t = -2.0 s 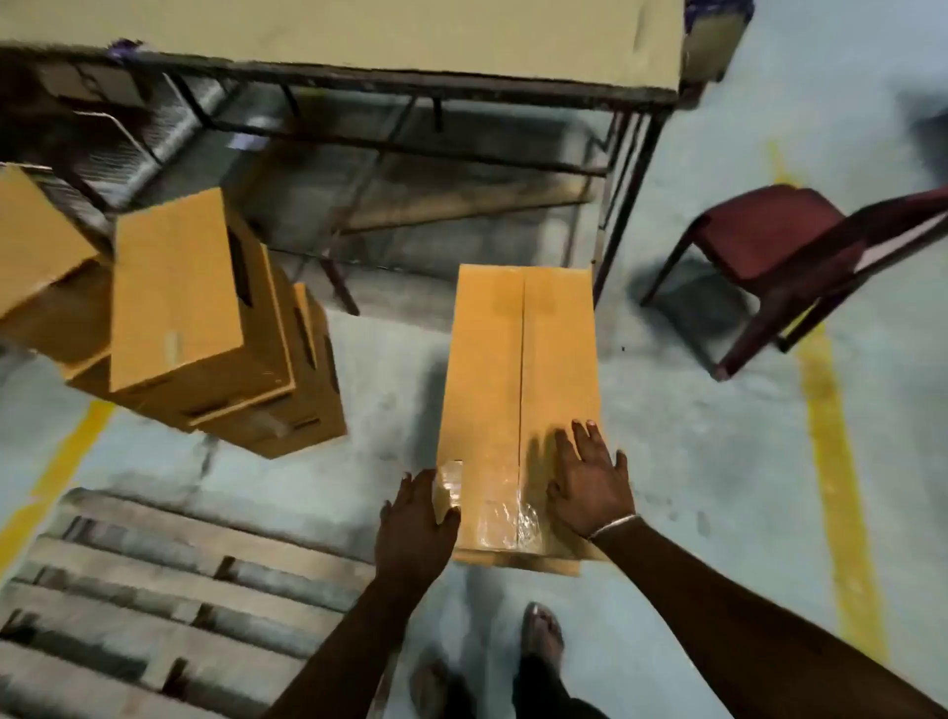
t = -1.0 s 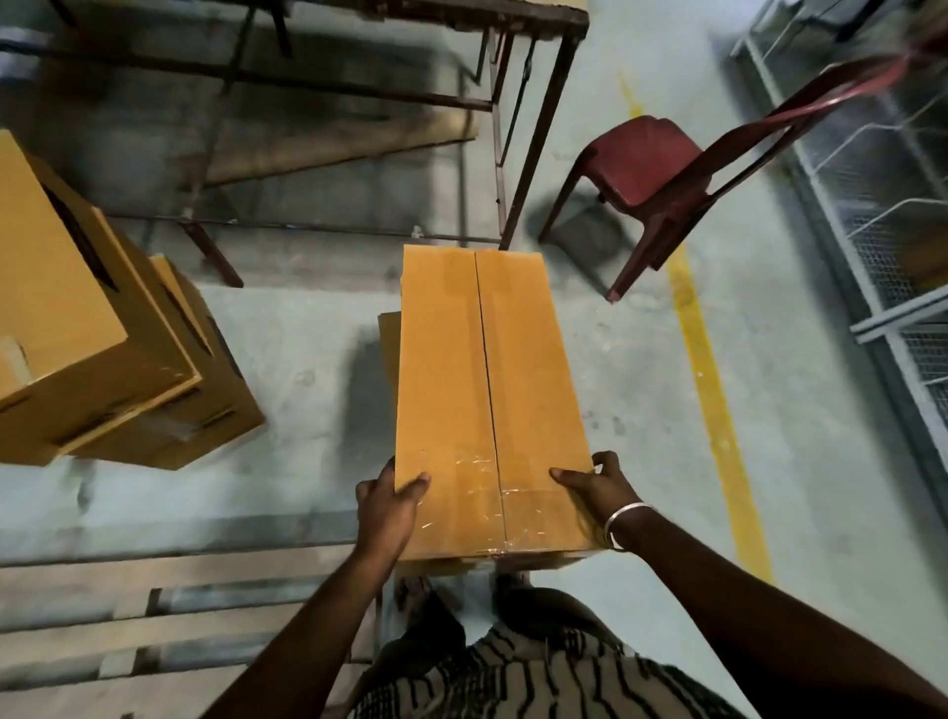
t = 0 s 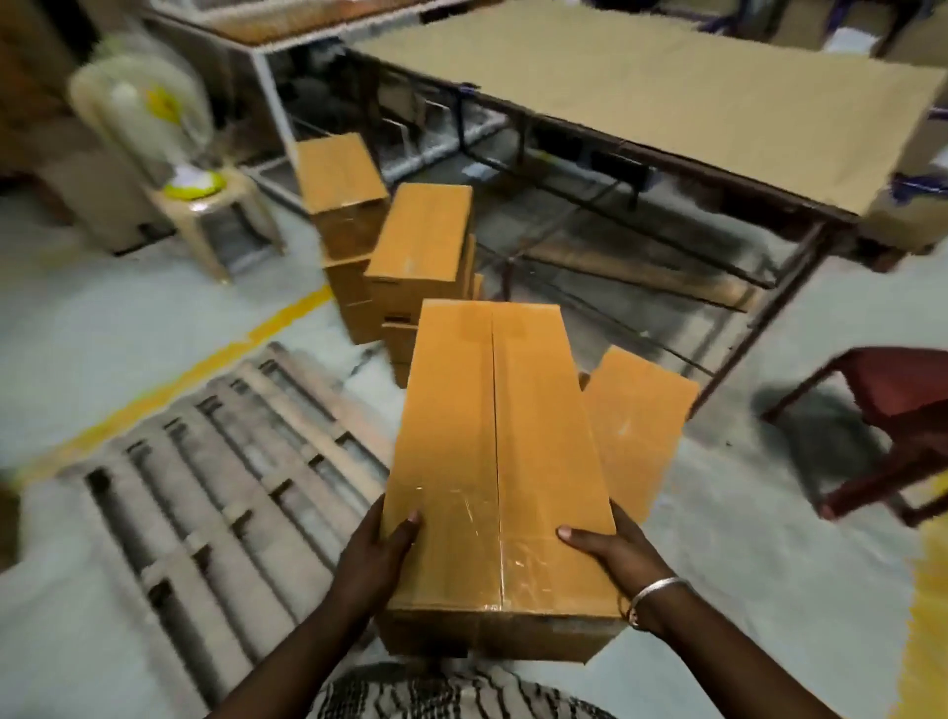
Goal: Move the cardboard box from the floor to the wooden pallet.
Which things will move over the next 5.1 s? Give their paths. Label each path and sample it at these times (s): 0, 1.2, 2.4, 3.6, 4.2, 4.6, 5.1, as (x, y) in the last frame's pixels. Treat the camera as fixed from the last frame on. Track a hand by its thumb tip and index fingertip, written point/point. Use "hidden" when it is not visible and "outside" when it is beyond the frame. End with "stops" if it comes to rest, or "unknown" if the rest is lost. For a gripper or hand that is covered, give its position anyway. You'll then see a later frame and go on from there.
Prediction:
taped brown cardboard box: (498, 460) outside outside (93, 480) (90, 482) (97, 481) (99, 481)
left hand: (417, 508)/(406, 488) outside outside (53, 565)/(38, 561) (53, 569)/(46, 570) (58, 568)/(52, 568) (58, 565)/(53, 566)
right hand: (562, 532)/(576, 493) outside/(45, 583) outside (125, 508)/(144, 482) (131, 508)/(143, 478) (137, 511)/(151, 477) (141, 509)/(157, 475)

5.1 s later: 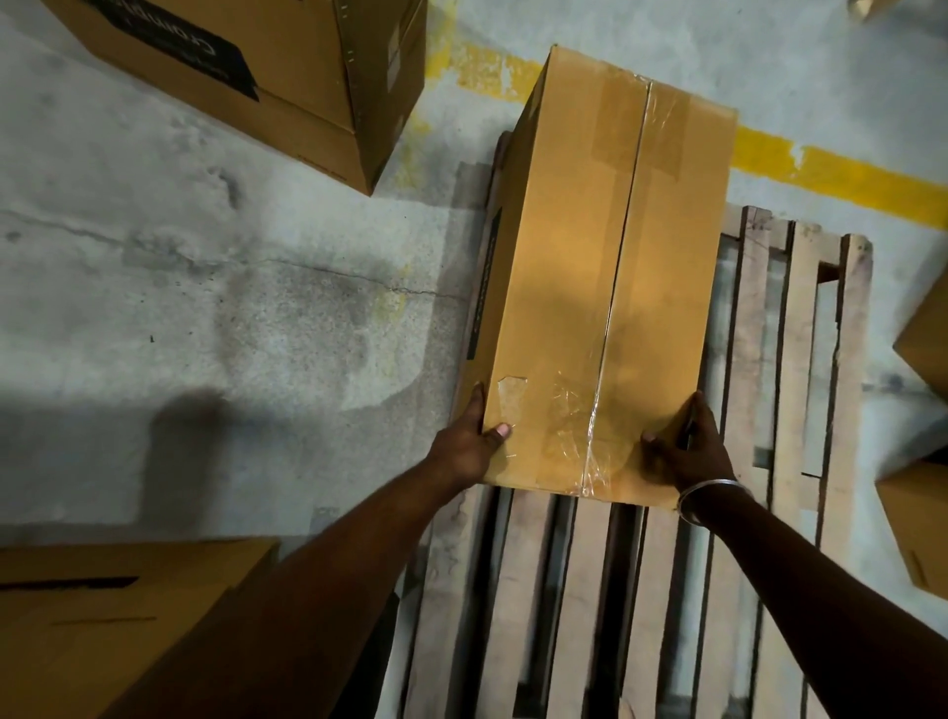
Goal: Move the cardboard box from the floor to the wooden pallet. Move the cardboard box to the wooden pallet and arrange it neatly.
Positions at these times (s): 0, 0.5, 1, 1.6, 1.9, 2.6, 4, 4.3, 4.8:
taped brown cardboard box: (612, 285) (587, 303) stops
left hand: (512, 421)/(483, 378) (520, 456)/(505, 409) outside unknown
right hand: (644, 439)/(695, 394) (653, 526)/(666, 508) outside unknown

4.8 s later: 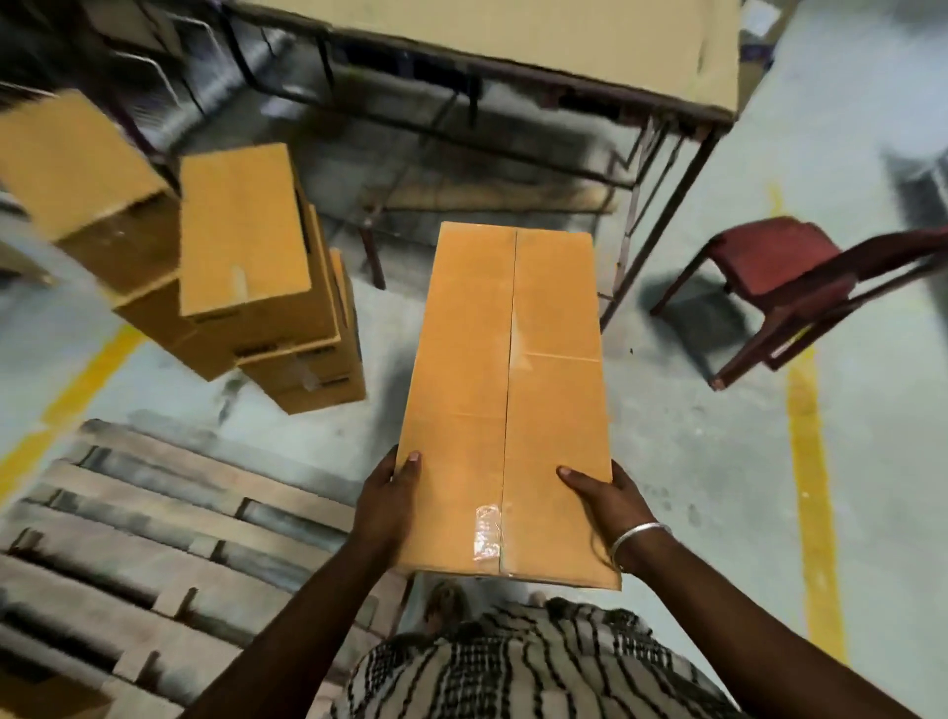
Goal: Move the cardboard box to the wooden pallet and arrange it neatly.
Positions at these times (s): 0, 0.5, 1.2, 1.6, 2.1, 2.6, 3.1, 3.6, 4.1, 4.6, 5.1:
taped brown cardboard box: (508, 397) (376, 467) (53, 680) outside outside (51, 559) (39, 580) (48, 581) (44, 586) (35, 586) (40, 596)
left hand: (413, 451)/(415, 444) (305, 649)/(299, 618) outside outside outside outside (17, 676)/outside outside outside (29, 705)/(43, 712) (46, 693)/(57, 693)
right hand: (558, 474)/(572, 458) (474, 534)/(475, 498) outside outside outside (67, 543)/(64, 522) (84, 567)/(81, 545) (89, 573)/(89, 553) (85, 582)/(78, 562) (83, 583)/(71, 563) (85, 584)/(87, 556)

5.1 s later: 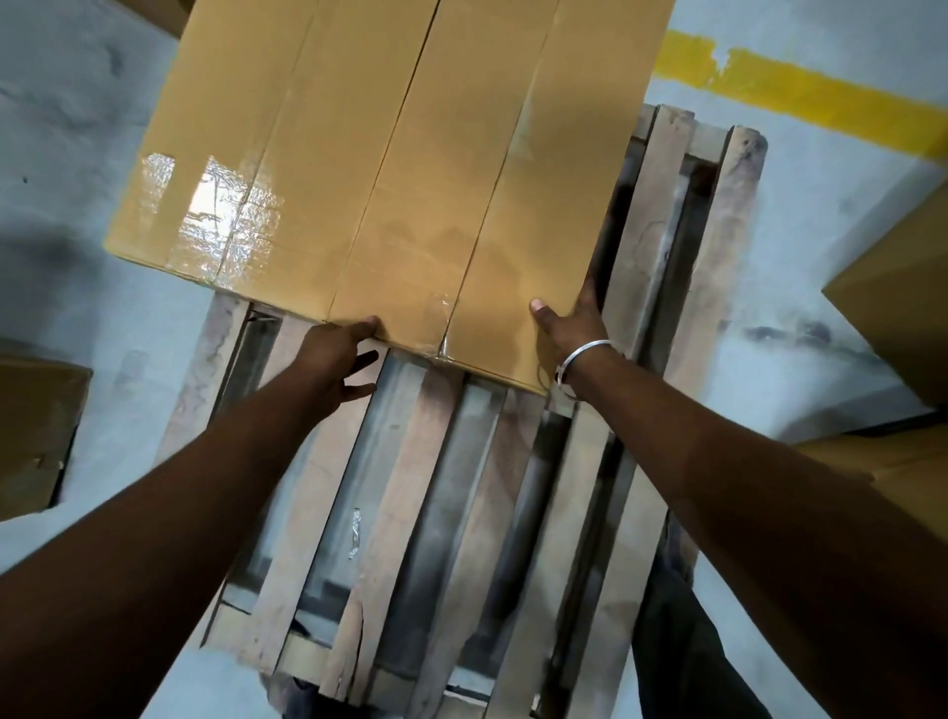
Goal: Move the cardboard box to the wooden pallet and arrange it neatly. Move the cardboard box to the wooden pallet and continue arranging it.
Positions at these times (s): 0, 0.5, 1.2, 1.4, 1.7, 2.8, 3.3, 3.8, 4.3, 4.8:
taped brown cardboard box: (496, 178) (465, 187) stops
left hand: (376, 323)/(378, 327) (499, 480)/(484, 455) unknown
right hand: (532, 304)/(573, 276) (648, 481)/(668, 452) outside unknown

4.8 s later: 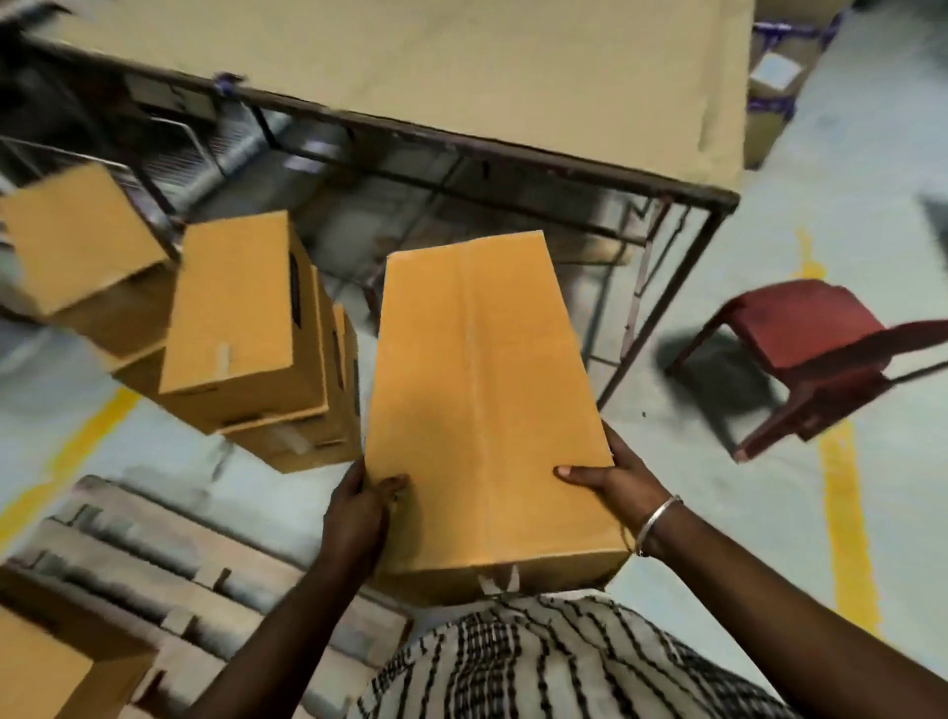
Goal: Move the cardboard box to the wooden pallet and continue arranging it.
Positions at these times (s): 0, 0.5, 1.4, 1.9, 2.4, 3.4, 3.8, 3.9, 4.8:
taped brown cardboard box: (478, 403) (400, 387) outside outside (26, 521) (52, 533) stops
left hand: (404, 473)/(384, 447) (348, 503)/(315, 485) outside outside (36, 579)/outside (33, 620)/(32, 639) (35, 627)/(30, 643) (38, 630)/(30, 645) (51, 628)/(45, 653)
right hand: (556, 475)/(572, 421) (524, 412)/(514, 374) outside/(6, 555) outside (93, 513)/(115, 489) (131, 529)/(138, 503) (135, 530)/(144, 513) (138, 531)/(146, 514) (144, 531)/(162, 513)

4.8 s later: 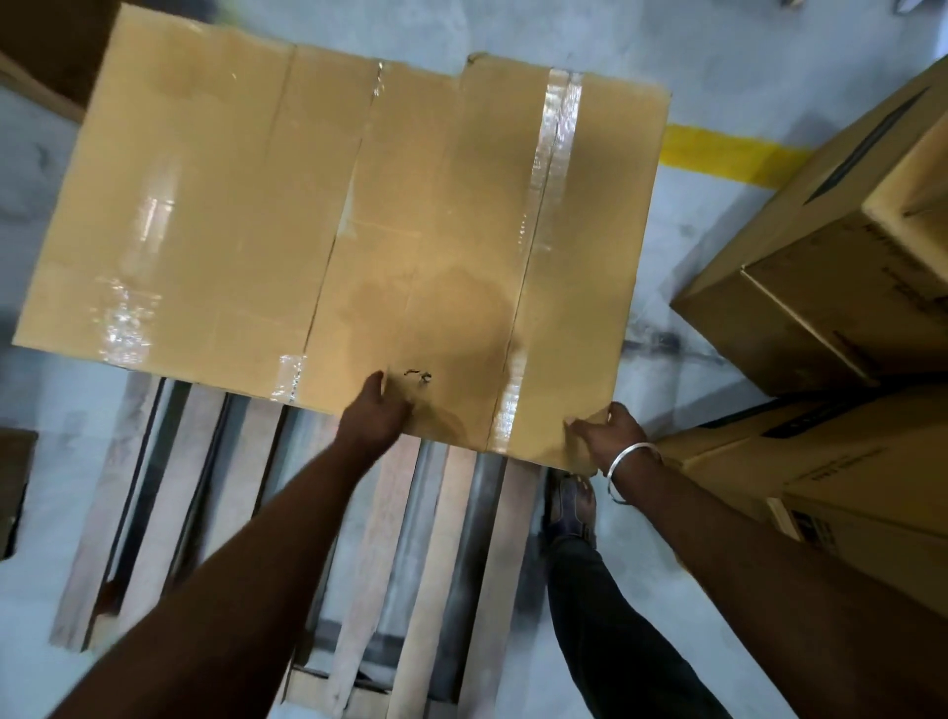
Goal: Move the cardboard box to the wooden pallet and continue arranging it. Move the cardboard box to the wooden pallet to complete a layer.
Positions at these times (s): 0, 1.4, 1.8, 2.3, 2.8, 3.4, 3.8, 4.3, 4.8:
taped brown cardboard box: (530, 264) (510, 263) stops
right hand: (561, 416)/(587, 408) outside unknown

